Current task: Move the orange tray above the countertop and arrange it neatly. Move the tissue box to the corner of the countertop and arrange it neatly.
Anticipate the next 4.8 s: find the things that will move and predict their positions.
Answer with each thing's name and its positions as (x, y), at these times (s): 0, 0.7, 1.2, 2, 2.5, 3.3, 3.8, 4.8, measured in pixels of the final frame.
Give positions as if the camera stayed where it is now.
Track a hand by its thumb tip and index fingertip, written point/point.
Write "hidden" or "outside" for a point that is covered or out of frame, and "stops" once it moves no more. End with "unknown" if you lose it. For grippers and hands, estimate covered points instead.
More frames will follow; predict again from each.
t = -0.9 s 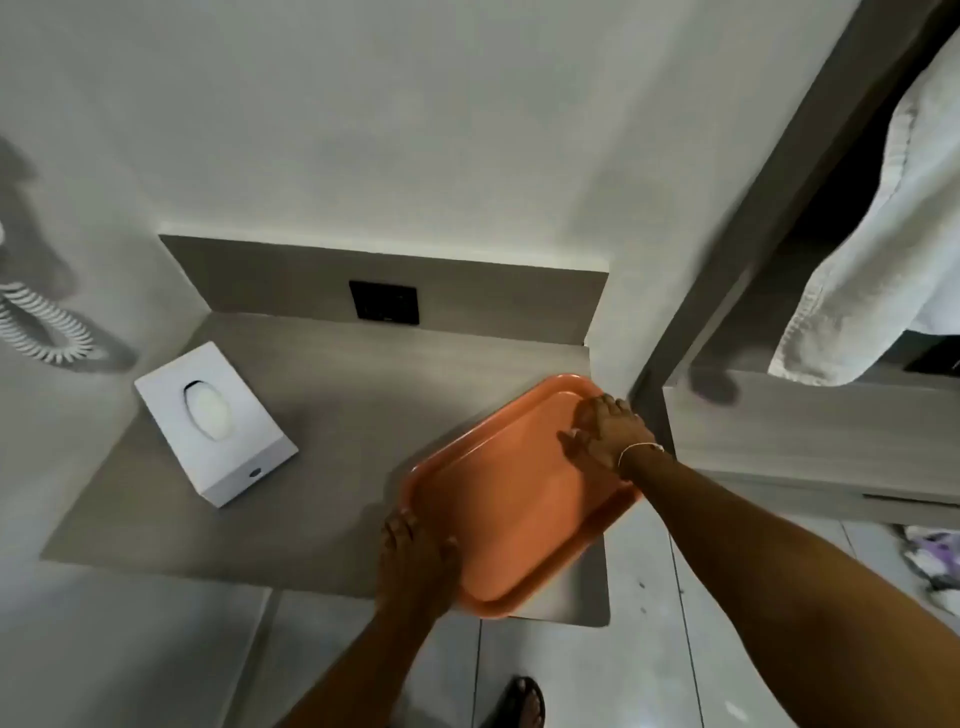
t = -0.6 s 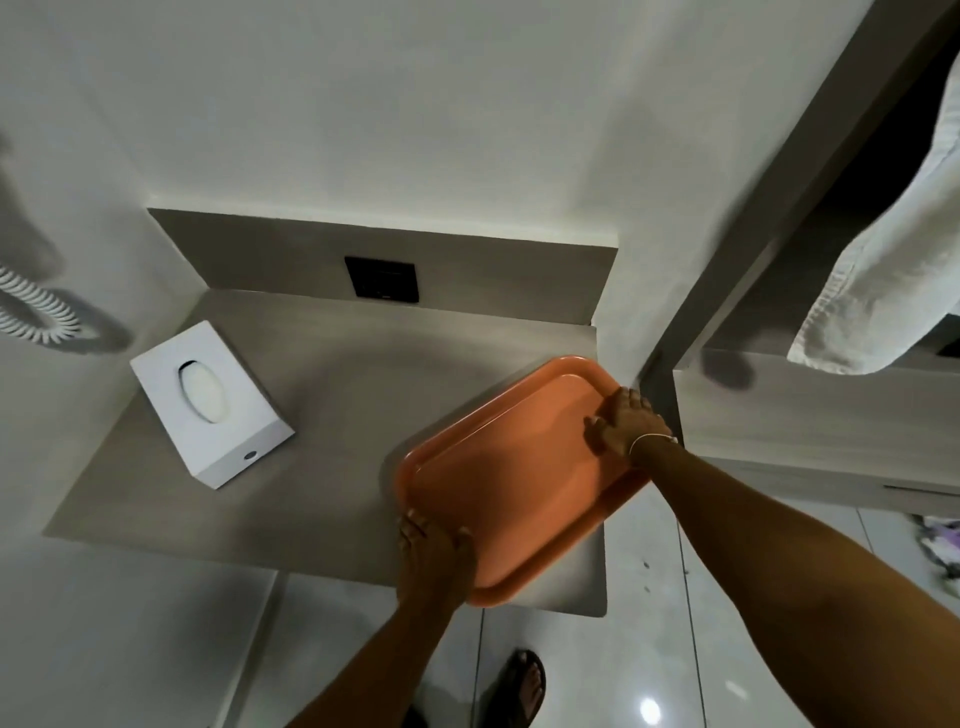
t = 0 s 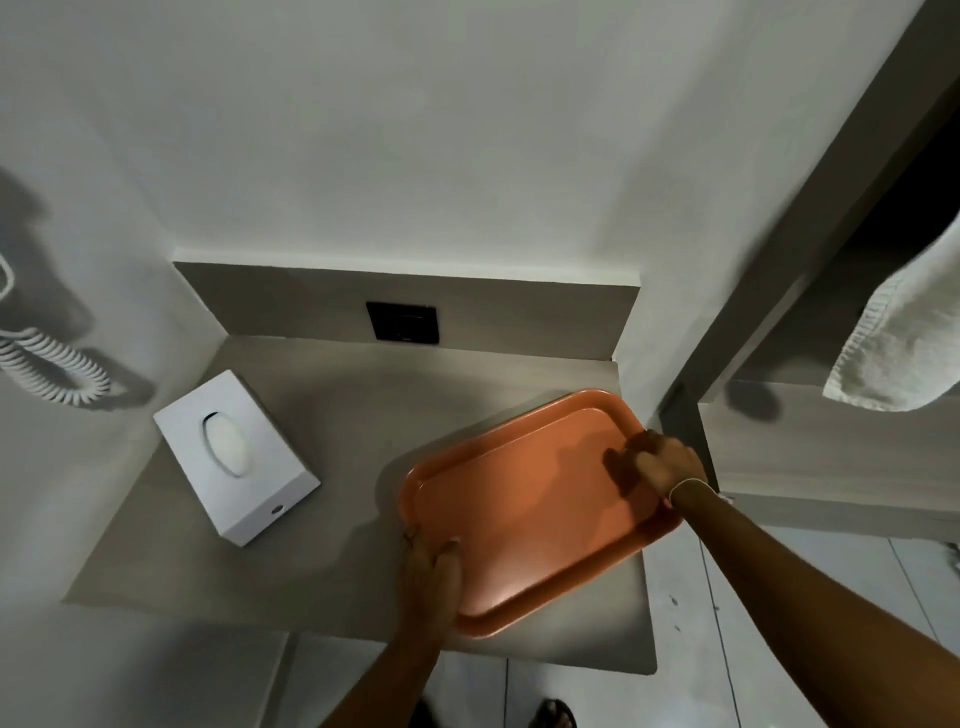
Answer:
orange tray: (537, 507) (469, 429) (470, 423) (467, 406) stops
white tissue box: (234, 455) (234, 455) (234, 455) (234, 455) (234, 455) (236, 456) (233, 421) (205, 390)
left hand: (456, 543)/(434, 524) (372, 398)/(376, 398) (383, 416)/(369, 391) (387, 478)/(378, 438) (259, 462)/(237, 428) (220, 474)/(185, 457) (198, 432)/(178, 409) (179, 474)/(154, 450)
right hand: (619, 450)/(627, 458) (563, 420)/(562, 426) (549, 433)/(571, 418) (494, 491)/(524, 454) (355, 449)/(371, 402) (254, 449)/(247, 411) (247, 437)/(251, 385) (240, 469)/(224, 430)

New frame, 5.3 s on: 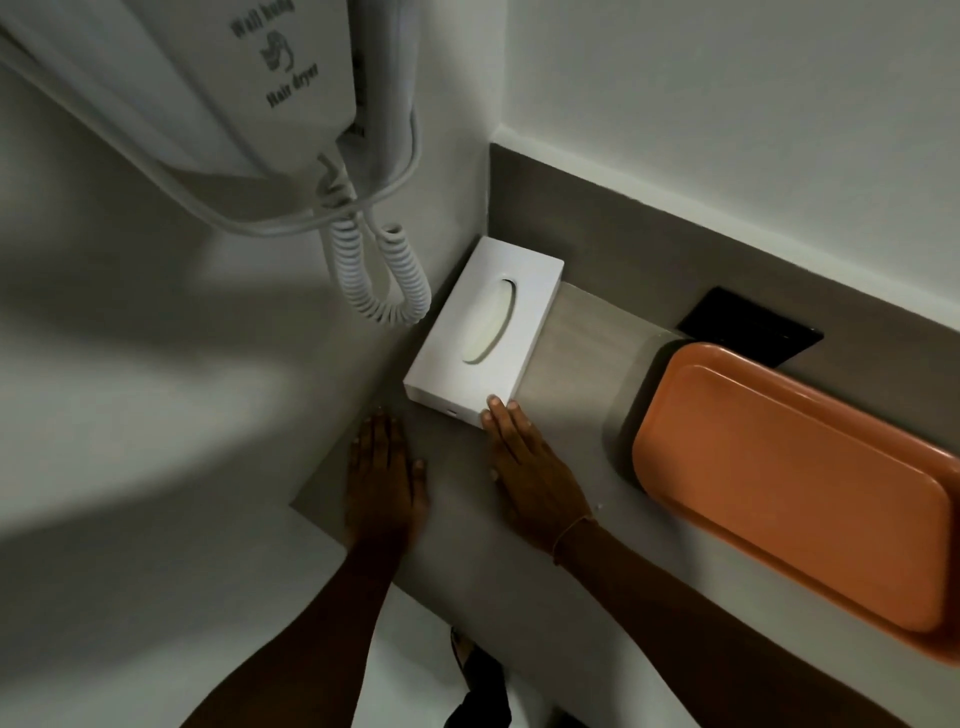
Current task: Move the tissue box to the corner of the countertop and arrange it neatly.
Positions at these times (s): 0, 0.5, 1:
white tissue box: (485, 329) (480, 310) (480, 310)
right hand: (498, 472)/(490, 414) (478, 446)/(474, 389) (476, 444)/(474, 390)

